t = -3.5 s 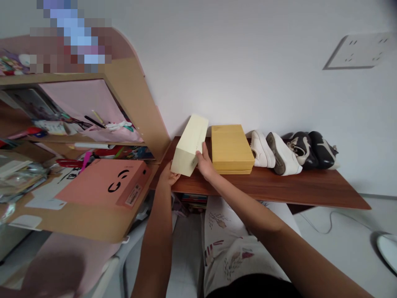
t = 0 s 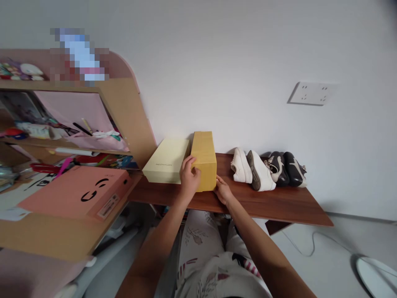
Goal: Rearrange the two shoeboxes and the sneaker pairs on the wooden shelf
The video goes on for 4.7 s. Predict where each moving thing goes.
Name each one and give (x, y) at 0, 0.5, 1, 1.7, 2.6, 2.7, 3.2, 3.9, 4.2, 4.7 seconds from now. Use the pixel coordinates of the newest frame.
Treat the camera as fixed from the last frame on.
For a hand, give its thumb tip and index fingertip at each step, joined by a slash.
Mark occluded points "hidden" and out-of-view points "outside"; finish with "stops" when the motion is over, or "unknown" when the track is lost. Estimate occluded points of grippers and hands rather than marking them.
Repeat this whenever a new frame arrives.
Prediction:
yellow shoebox: (203, 161) (207, 161) (211, 160) (208, 154) (207, 160) stops
left hand: (194, 170)/(196, 159) (199, 173)/(199, 162) (195, 178)/(196, 175) (194, 169)/(191, 168) (195, 169)/(189, 167) (195, 168)/(190, 167) (194, 169)/(191, 170) (246, 181)/(233, 171) (248, 178)/(237, 171) (247, 182)/(243, 170)
right hand: (214, 180)/(213, 175) (220, 160)/(217, 158) (224, 159)/(220, 154) (224, 166)/(226, 163) unknown

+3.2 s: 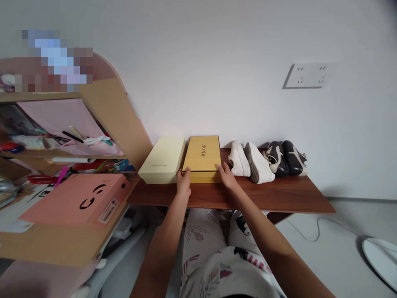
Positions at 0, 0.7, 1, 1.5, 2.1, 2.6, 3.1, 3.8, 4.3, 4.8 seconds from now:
white sneaker: (259, 164) (258, 162) (258, 162) (252, 162) (248, 157) (248, 158) stops
left hand: (189, 167)/(187, 168) (244, 175)/(230, 166) (246, 172)/(235, 165) (245, 175)/(240, 164) (240, 169)/(241, 163) (239, 171)/(240, 164) unknown
right hand: (218, 166)/(221, 162) (264, 177)/(271, 173) (261, 176)/(262, 172) (257, 179)/(260, 171) (248, 172)/(249, 165) (248, 171)/(248, 164) (294, 168)/(299, 165) (293, 175)/(293, 168) (290, 174)/(288, 167) (287, 171)/(286, 165)

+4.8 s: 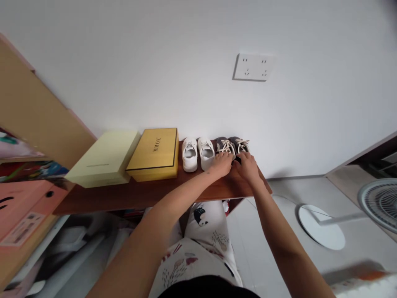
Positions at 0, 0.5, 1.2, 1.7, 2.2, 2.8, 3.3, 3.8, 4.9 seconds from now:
cream shoebox: (104, 158) (104, 158) (96, 160) (108, 158) stops
yellow shoebox: (154, 153) (154, 153) (160, 151) (164, 149) (162, 158) (160, 155) (156, 155) stops
left hand: (230, 168)/(231, 160) (147, 193)/(147, 193) (95, 173)/(87, 178) (115, 186)/(120, 182) (117, 188)/(116, 188) (115, 186)/(114, 186) (114, 187)/(108, 182) (197, 161)/(195, 157) (236, 167)/(234, 154)
right hand: (236, 163)/(237, 158) (183, 201)/(185, 201) unknown

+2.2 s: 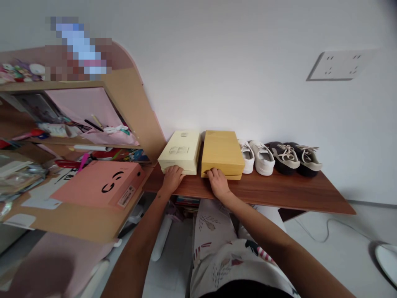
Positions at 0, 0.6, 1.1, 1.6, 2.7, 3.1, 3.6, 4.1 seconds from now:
black and beige sneaker: (284, 157) (284, 157) (284, 157) (284, 157) (289, 152) (292, 153) stops
black and beige sneaker: (306, 159) (306, 159) (306, 159) (306, 159) (310, 152) (319, 154) (316, 154) (312, 156)
left hand: (184, 175)/(183, 175) (183, 174)/(182, 174) (185, 174)/(180, 169) (255, 161)/(253, 157) (303, 172)/(300, 157) (293, 157)/(287, 155) (273, 200)/(277, 188) (219, 203)/(223, 197)
right hand: (211, 176)/(206, 176) (207, 175)/(205, 174) (215, 181)/(213, 175) (263, 163)/(274, 158) (304, 166)/(315, 161) (332, 166)/(338, 167) (327, 166)/(330, 163) (329, 184)/(334, 180)

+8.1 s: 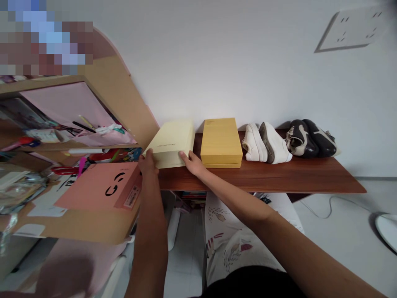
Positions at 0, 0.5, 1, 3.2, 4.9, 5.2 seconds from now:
left hand: (150, 150)/(149, 152) (158, 154)/(156, 155) (155, 157)/(148, 155) (204, 158)/(206, 155) (207, 151)/(204, 150) (209, 156)/(200, 153)
right hand: (180, 153)/(184, 152) (184, 157)/(186, 156) (198, 176)/(198, 172) (225, 135)/(230, 128) (236, 148)/(231, 150) (248, 153)/(245, 151)

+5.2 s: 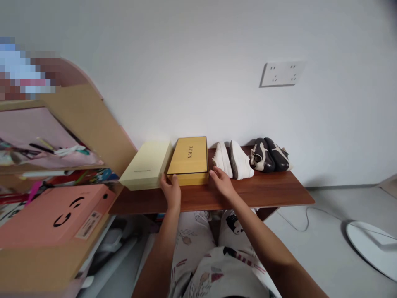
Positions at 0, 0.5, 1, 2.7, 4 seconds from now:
left hand: (175, 174)/(168, 171) (228, 171)/(218, 164) (230, 173)/(228, 163) (270, 167)/(264, 159) (249, 219)/(250, 220)
right hand: (212, 170)/(212, 167) (242, 169)/(246, 167) (238, 169)/(241, 162) (277, 159)/(281, 156) (262, 199)/(262, 191)

